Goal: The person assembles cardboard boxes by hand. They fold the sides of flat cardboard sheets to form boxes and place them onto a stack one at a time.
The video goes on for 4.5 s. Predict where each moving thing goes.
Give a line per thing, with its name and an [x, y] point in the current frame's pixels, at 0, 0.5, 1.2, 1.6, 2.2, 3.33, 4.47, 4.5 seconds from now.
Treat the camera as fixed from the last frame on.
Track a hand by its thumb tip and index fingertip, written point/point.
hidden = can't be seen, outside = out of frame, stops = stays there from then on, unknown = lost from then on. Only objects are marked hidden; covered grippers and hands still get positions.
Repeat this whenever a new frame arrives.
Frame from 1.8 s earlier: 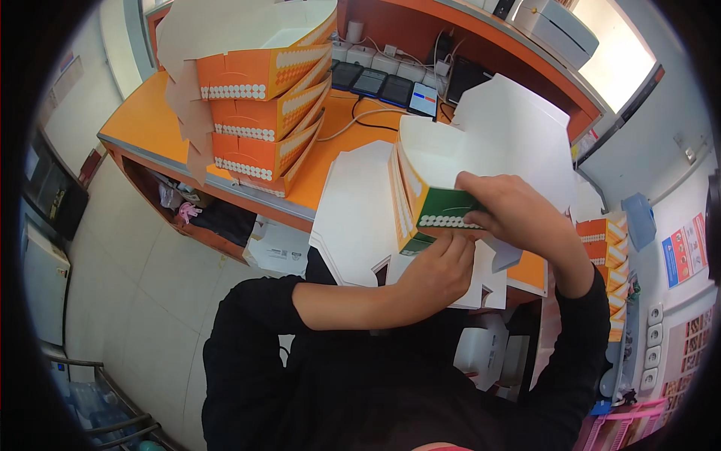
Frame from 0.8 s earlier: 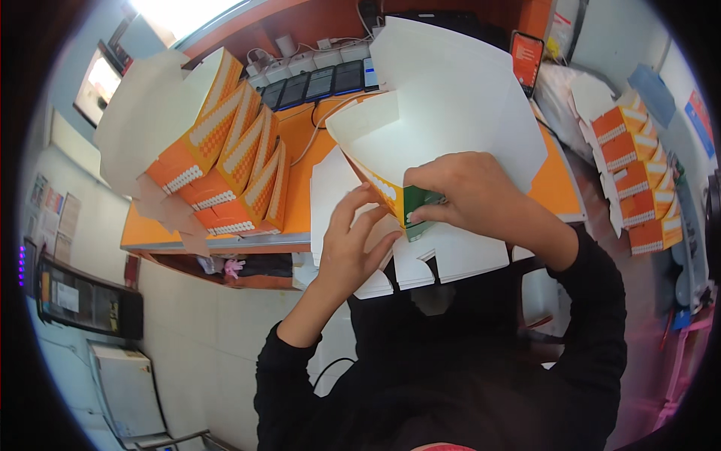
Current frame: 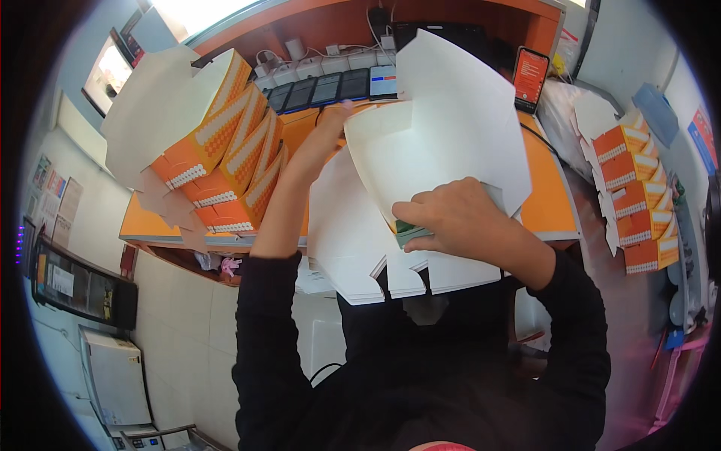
orange, yellow and green cardboard box: [422, 158] [421, 157] [339, 193] [339, 193] [339, 193] hidden hidden hidden
orange, yellow and green cardboard box: [189, 110] [189, 110] [191, 118] [260, 33] [364, 128] [418, 141] [420, 158] [420, 155]
left hand: [355, 118]/[353, 120] [407, 114]/[397, 126] [234, 137]/[180, 122] [236, 95]/[240, 61] [462, 218]/[457, 192] [444, 232]/[450, 213] [357, 111]/[364, 113] [357, 105]/[365, 108]
right hand: [412, 244]/[408, 220] [419, 236]/[411, 226] [235, 82]/[225, 85] [226, 36]/[221, 16] [450, 189]/[408, 152] [453, 189]/[447, 176] [405, 243]/[402, 219] [406, 242]/[402, 220]

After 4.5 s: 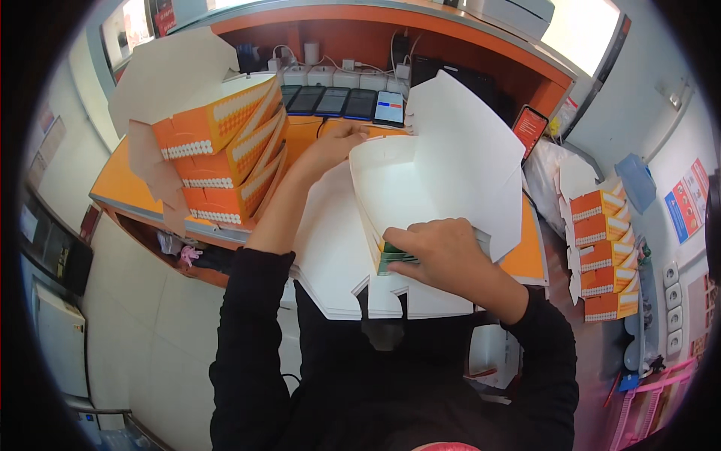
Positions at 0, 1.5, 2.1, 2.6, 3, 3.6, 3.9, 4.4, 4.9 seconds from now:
orange, yellow and green cardboard box: [420, 187] [399, 227] [399, 227] hidden hidden hidden hidden hidden hidden
orange, yellow and green cardboard box: [205, 109] [299, 75] [419, 167] [421, 181] [422, 182] [426, 189] [424, 187] [419, 186] [396, 221]
left hand: [372, 126]/[375, 131] [261, 61]/[323, 31] [451, 270]/[449, 236] [445, 253]/[452, 237] [410, 253]/[413, 226] [389, 217]/[379, 190] [378, 118]/[383, 132] [401, 120]/[389, 124] [268, 161]/[229, 134]
right hand: [396, 264]/[397, 243] [324, 24]/[324, 18] [466, 208]/[442, 175] [454, 207]/[446, 201] [443, 225]/[440, 206] [412, 249]/[418, 229] [406, 263]/[416, 235] [400, 262]/[405, 235] [281, 109]/[279, 106]

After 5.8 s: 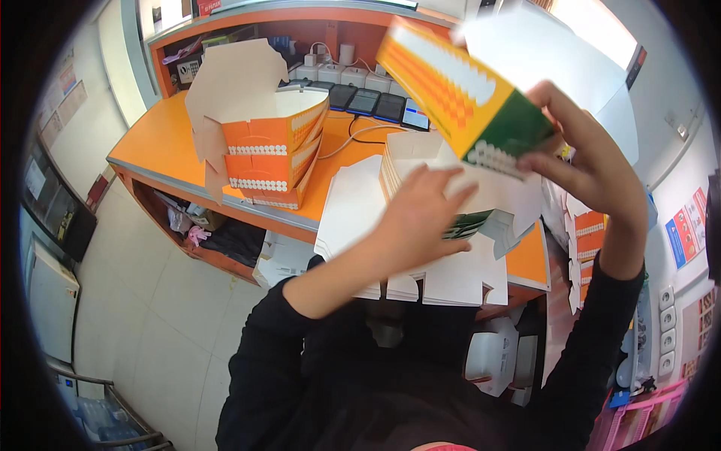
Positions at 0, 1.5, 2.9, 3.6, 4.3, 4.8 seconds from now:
orange, yellow and green cardboard box: [490, 96] [446, 161] [441, 156] [441, 156] [441, 156] hidden
orange, yellow and green cardboard box: [268, 122] [268, 122] [268, 122] [269, 22] [469, 124] [453, 155]
left hand: [462, 224]/[464, 178] [417, 236]/[411, 203] [365, 111]/[346, 89] [344, 122]/[239, 79] [465, 257]/[479, 199] [465, 243]/[471, 221]
right hand: [508, 166]/[493, 120] [437, 214]/[448, 195] [403, 196]/[405, 173] [331, 30]/[319, 23] [490, 186]/[477, 146] [472, 195]/[462, 170]

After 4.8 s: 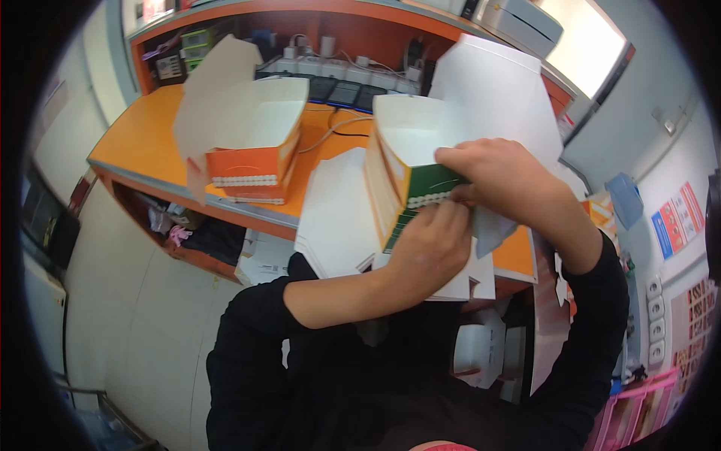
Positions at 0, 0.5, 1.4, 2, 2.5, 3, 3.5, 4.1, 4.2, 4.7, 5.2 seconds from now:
orange, yellow and green cardboard box: [442, 147] [445, 150] [437, 150] [439, 156] [434, 151] [413, 175] [413, 175] hidden hidden hidden hidden
orange, yellow and green cardboard box: [250, 130] [250, 130] [250, 130] [250, 130] [250, 130] [251, 123] [325, 78] [459, 132] [465, 139] [454, 144] [453, 149]
left hand: [453, 237]/[460, 214] [456, 230]/[467, 210] [401, 230]/[397, 208] [394, 95]/[391, 101] [421, 112]/[408, 116] [285, 170]/[255, 132] [320, 115]/[297, 61] [459, 219]/[467, 199] [452, 226]/[462, 207] [453, 230]/[464, 207] [453, 221]/[460, 215]
right hand: [461, 188]/[450, 162] [468, 178]/[455, 173] [419, 204]/[434, 183] [406, 244]/[413, 207] [405, 213]/[418, 182] [299, 117]/[305, 120] [280, 25]/[283, 16] [507, 184]/[481, 143] [503, 190]/[480, 153] [488, 179]/[473, 161] [483, 193]/[473, 179]

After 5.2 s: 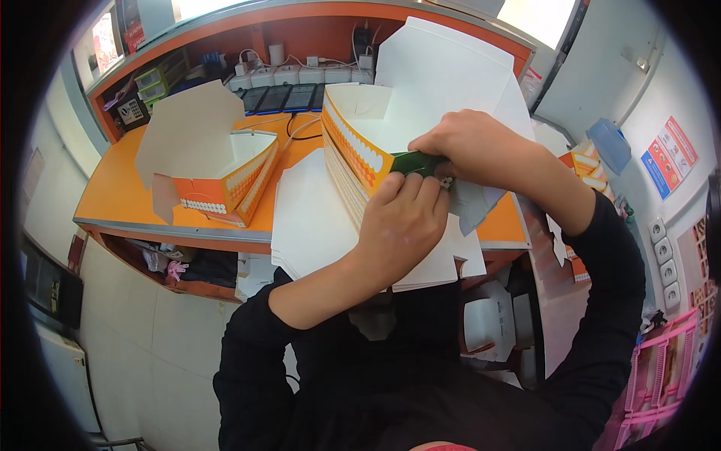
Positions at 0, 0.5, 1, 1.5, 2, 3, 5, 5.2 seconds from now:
orange, yellow and green cardboard box: [406, 130] [399, 130] [403, 136] [402, 142] [402, 141] [384, 186] hidden hidden
orange, yellow and green cardboard box: [212, 163] [212, 163] [212, 163] [212, 163] [212, 163] [129, 115] [405, 128] [400, 130]
left hand: [421, 204]/[426, 196] [379, 219]/[371, 193] [336, 111]/[335, 115] [379, 93]/[366, 94] [366, 87]/[351, 88] [112, 158]/[174, 79] [394, 202]/[374, 169] [376, 212]/[362, 185]
right hand: [447, 169]/[433, 156] [391, 196]/[399, 162] [387, 206]/[387, 175] [375, 227]/[390, 195] [379, 226]/[389, 193] [201, 137]/[167, 74] [399, 179]/[401, 145] [384, 183]/[390, 156]

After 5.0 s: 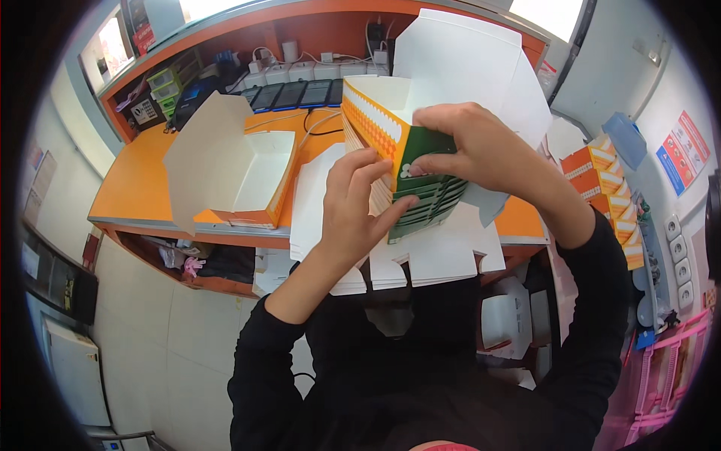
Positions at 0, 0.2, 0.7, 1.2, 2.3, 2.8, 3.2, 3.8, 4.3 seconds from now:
orange, yellow and green cardboard box: [422, 122] [417, 124] [413, 130] [418, 143] [429, 187] [429, 187] hidden hidden hidden
orange, yellow and green cardboard box: [242, 175] [242, 175] [242, 175] [242, 175] [175, 150] [429, 103] [422, 113] [426, 118] [414, 124]
left hand: [413, 197]/[392, 164] [395, 208]/[381, 181] [346, 80]/[352, 92] [403, 89]/[383, 101] [126, 187]/[177, 109] [464, 219]/[458, 171] [453, 196]/[451, 175] [421, 197]/[414, 155] [398, 206]/[381, 177]
right hand: [418, 173]/[419, 139] [403, 178]/[408, 151] [392, 205]/[402, 176] [396, 212]/[399, 188] [254, 201]/[225, 122] [477, 142]/[456, 105] [465, 127]/[448, 114] [447, 153]/[437, 131] [406, 177]/[409, 149]

